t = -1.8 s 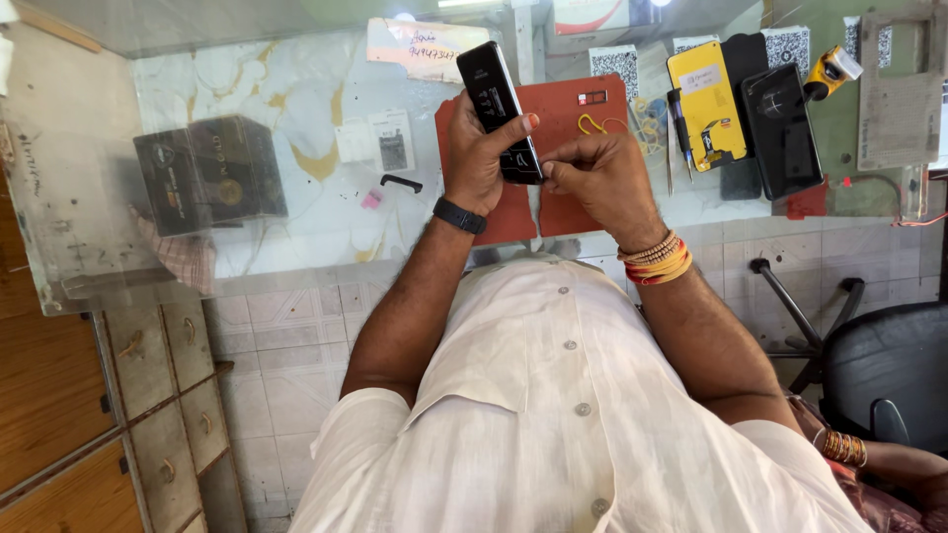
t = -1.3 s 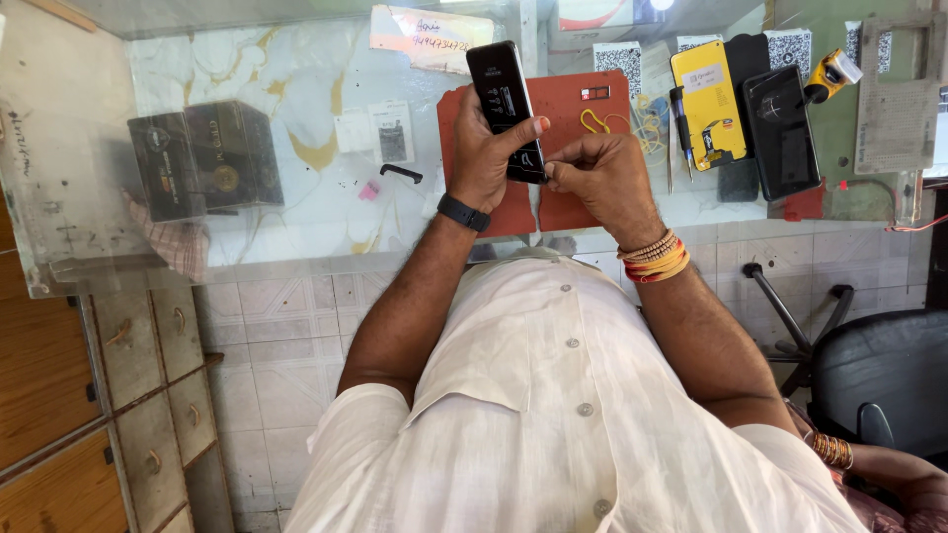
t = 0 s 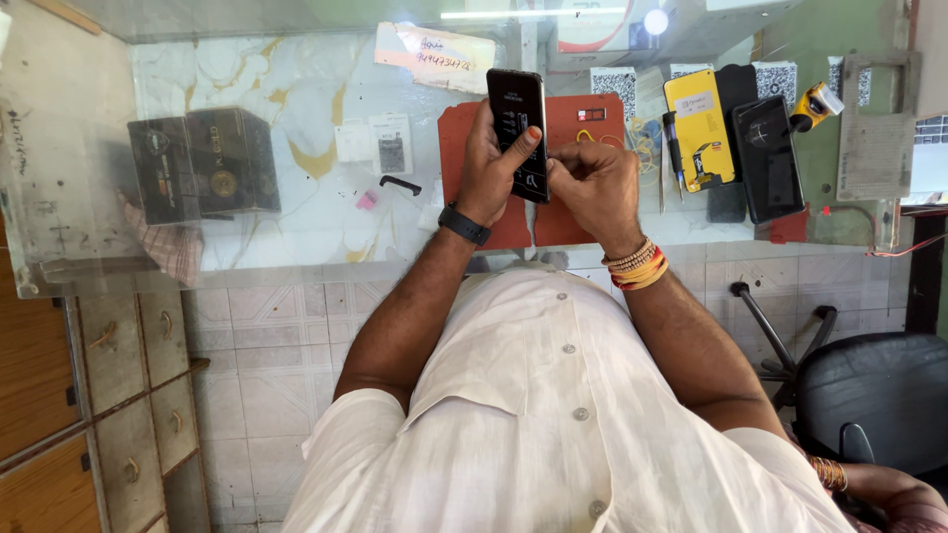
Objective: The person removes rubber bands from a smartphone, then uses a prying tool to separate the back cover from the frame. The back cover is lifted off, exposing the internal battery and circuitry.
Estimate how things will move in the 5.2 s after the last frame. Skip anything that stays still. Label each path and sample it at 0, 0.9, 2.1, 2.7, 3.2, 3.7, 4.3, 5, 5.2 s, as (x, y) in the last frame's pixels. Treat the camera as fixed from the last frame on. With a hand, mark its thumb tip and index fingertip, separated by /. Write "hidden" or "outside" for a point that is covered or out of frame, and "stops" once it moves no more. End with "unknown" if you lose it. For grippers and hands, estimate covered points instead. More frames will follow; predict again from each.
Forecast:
black smartphone body: (518, 133) (538, 136) (555, 148) (562, 169) (558, 177) (562, 167) (525, 149) (507, 155) (511, 154)
left hand: (536, 128)/(523, 97) (559, 162)/(541, 107) (570, 182)/(559, 113) (543, 177)/(558, 126) (530, 174)/(554, 139) (539, 149)/(550, 138) (503, 140)/(478, 84) (493, 129)/(453, 100) (495, 130)/(459, 100)
right hand: (550, 162)/(548, 156) (569, 137)/(565, 128) (603, 159)/(602, 142) (600, 181)/(591, 160) (586, 176)/(582, 163) (571, 182)/(572, 158) (565, 186)/(567, 168) (570, 196)/(563, 178) (573, 195)/(568, 178)

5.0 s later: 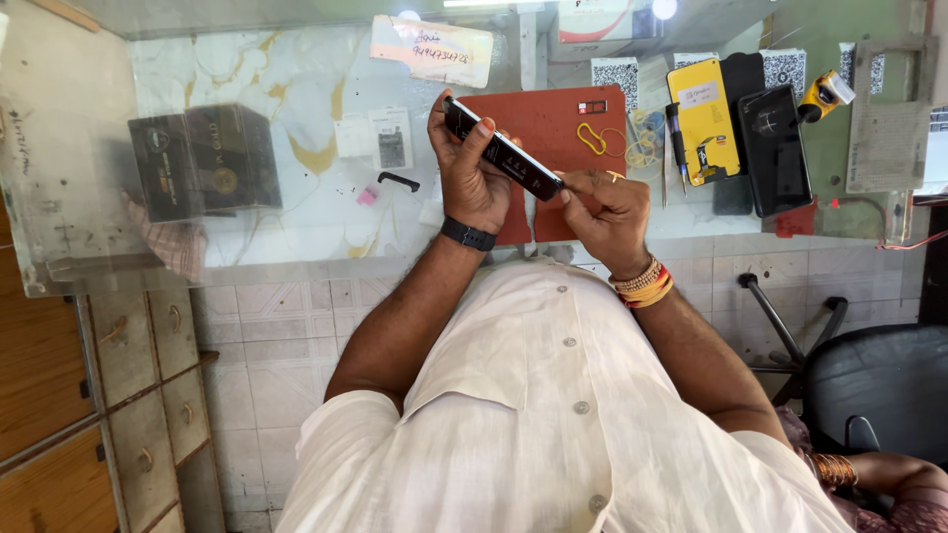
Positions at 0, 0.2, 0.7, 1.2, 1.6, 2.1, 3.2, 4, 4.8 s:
black smartphone body: (504, 151) (507, 150) (502, 150) (497, 145) (507, 142) (531, 136) (502, 127) (504, 115) (504, 111)
left hand: (489, 125)/(448, 95) (491, 126)/(455, 96) (503, 133)/(455, 92) (513, 137)/(462, 91) (536, 145)/(491, 91) (533, 121)/(510, 83) (531, 144)/(506, 86) (531, 137)/(507, 74) (535, 132)/(510, 77)
right hand: (566, 192)/(560, 174) (569, 192)/(565, 174) (566, 198)/(556, 181) (562, 191)/(554, 179) (560, 177)/(557, 155) (566, 144)/(561, 121) (536, 137)/(534, 131) (541, 124)/(534, 105) (538, 113)/(538, 106)

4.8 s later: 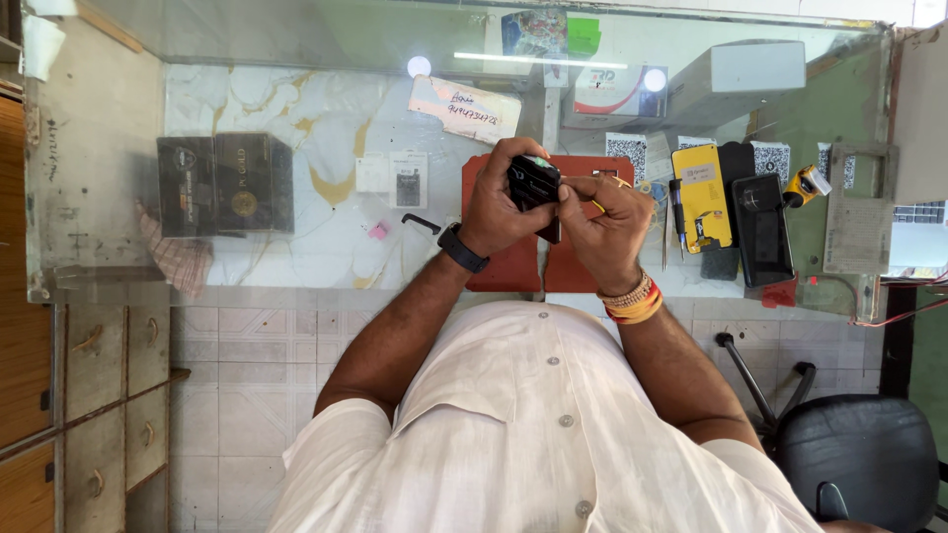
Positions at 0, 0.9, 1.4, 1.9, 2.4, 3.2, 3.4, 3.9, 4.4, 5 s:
black smartphone body: (533, 182) (539, 193) (540, 190) (551, 201) (561, 213) (576, 230) (554, 230) (551, 228) (524, 215) (515, 213)
left hand: (558, 203)/(542, 154) (562, 202)/(543, 151) (559, 208)/(551, 150) (547, 216)/(557, 140) (546, 210)/(590, 173) (561, 225)/(602, 195) (534, 213)/(552, 195) (535, 221)/(537, 190) (520, 208)/(485, 152) (526, 229)/(476, 139)
right hand: (565, 188)/(565, 183) (568, 179)/(567, 181) (577, 190)/(574, 175) (587, 212)/(576, 194) (587, 218)/(578, 199) (601, 239)/(599, 230) (603, 253)/(598, 239) (584, 257)/(586, 241) (569, 257)/(572, 233) (565, 252)/(564, 231)

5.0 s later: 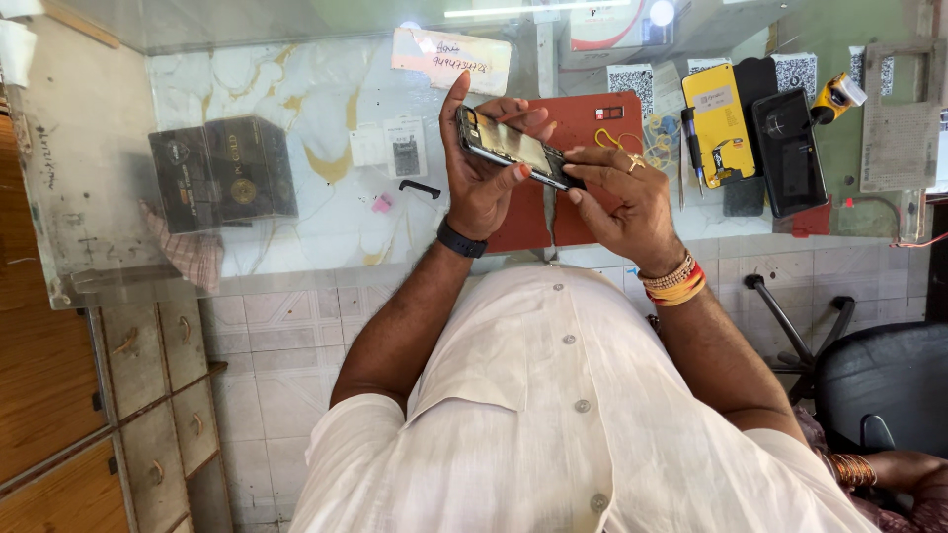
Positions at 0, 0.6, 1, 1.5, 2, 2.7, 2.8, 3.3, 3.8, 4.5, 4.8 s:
black smartphone body: (515, 154) (546, 135) (558, 139) (532, 158) (528, 153) (528, 156) (526, 156) (523, 159) (515, 163) (518, 181) (513, 181)
black phone back cover: (517, 145) hidden hidden hidden hidden (534, 152) (532, 152) (529, 151) (524, 151) (547, 142) (566, 143)
left hand: (528, 169)/(465, 77) (576, 169)/(596, 148) (537, 145)/(483, 82) (533, 164)/(482, 94) (540, 164)/(485, 100) (540, 167)/(486, 102) (538, 167)/(484, 102) (528, 173)/(483, 101) (518, 183)/(476, 109) (486, 160)/(502, 115) (472, 157)/(500, 117)
right hand: (573, 191)/(570, 168) (564, 197)/(572, 166) (590, 182)/(593, 151) (573, 200)/(571, 174) (575, 189)/(568, 174) (566, 185)/(558, 169) (565, 185)/(557, 171) (562, 189)/(554, 168) (562, 190)/(555, 169) (587, 170)/(582, 154) (617, 157)/(604, 141)

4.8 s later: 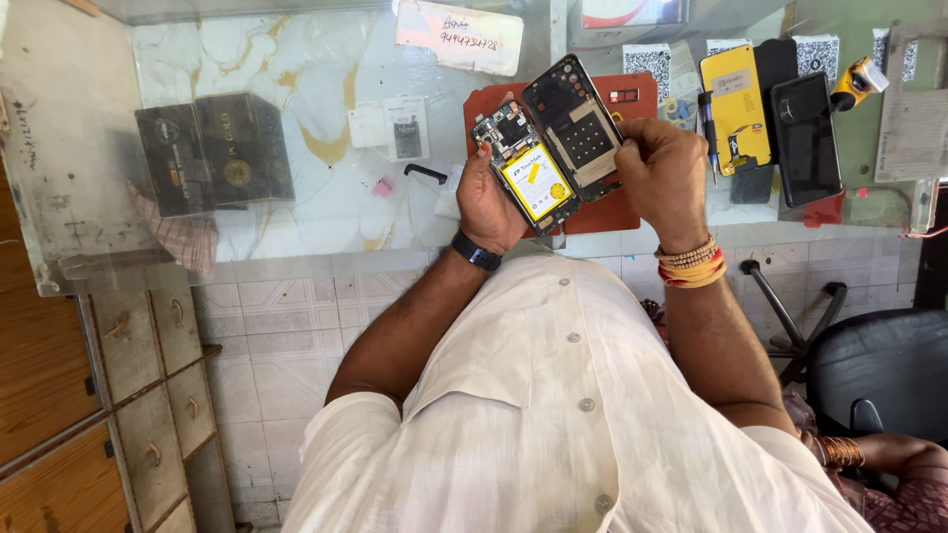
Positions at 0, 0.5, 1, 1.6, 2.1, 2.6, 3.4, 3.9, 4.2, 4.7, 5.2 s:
black smartphone body: (524, 167) (497, 174) (484, 183) (492, 174) (489, 160) (491, 162) (478, 149) (478, 147) (474, 145) (469, 138) (467, 135)
yellow and white phone battery: (536, 182) (510, 190) (497, 201) (502, 190) (496, 175) (500, 178) (507, 182) (488, 181) (479, 175) (476, 167) (473, 162)
left hand: (483, 142)/(511, 100) (482, 170)/(487, 106) (488, 188)/(487, 138) (489, 182)/(486, 138) (465, 198)/(457, 162) (498, 195)/(480, 158) (468, 170)/(461, 137) (461, 133)/(489, 98) (459, 130)/(484, 99) stops
right hand: (633, 143)/(619, 127) (640, 139)/(633, 124) (612, 142)/(618, 129) (492, 226)/(534, 167) (492, 213)/(536, 162) (489, 225)/(533, 183) (498, 207)/(524, 160) (482, 203)/(507, 153) (476, 196)/(497, 142) (473, 188)/(492, 138) (473, 187)/(488, 133)

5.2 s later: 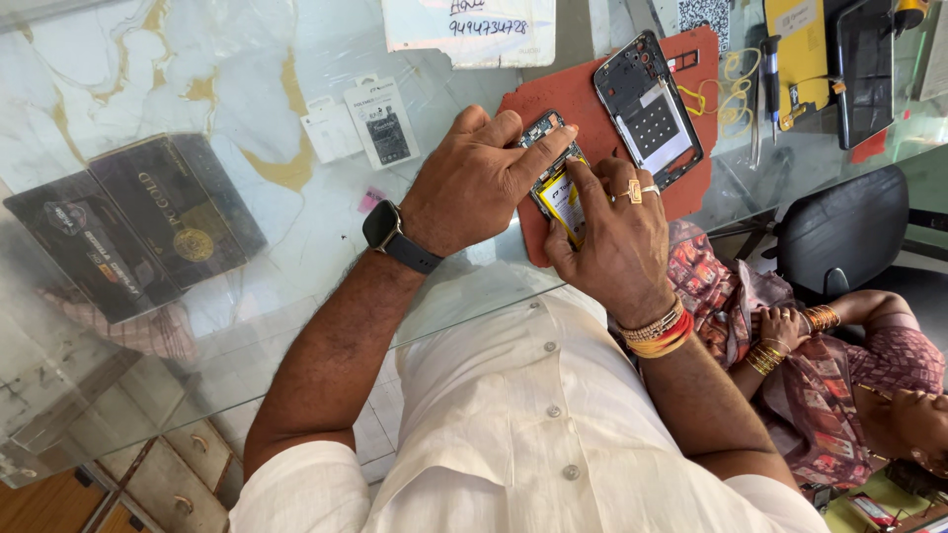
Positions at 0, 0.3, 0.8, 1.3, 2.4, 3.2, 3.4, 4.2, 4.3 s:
left hand: (531, 162)/(570, 127) (532, 163)/(570, 128) (536, 167)/(564, 137) (535, 166)/(558, 142) (449, 255)/(471, 226) (578, 271)/(597, 224) (570, 258)/(594, 215) (583, 259)/(588, 230) (586, 257)/(590, 229)
right hand: (559, 225)/(574, 160) (561, 228)/(573, 160) (559, 234)/(571, 171) (559, 238)/(571, 178) (568, 247)/(610, 193) (575, 295)/(628, 218) (588, 274)/(622, 216) (597, 198)/(578, 173) (598, 198)/(583, 175)

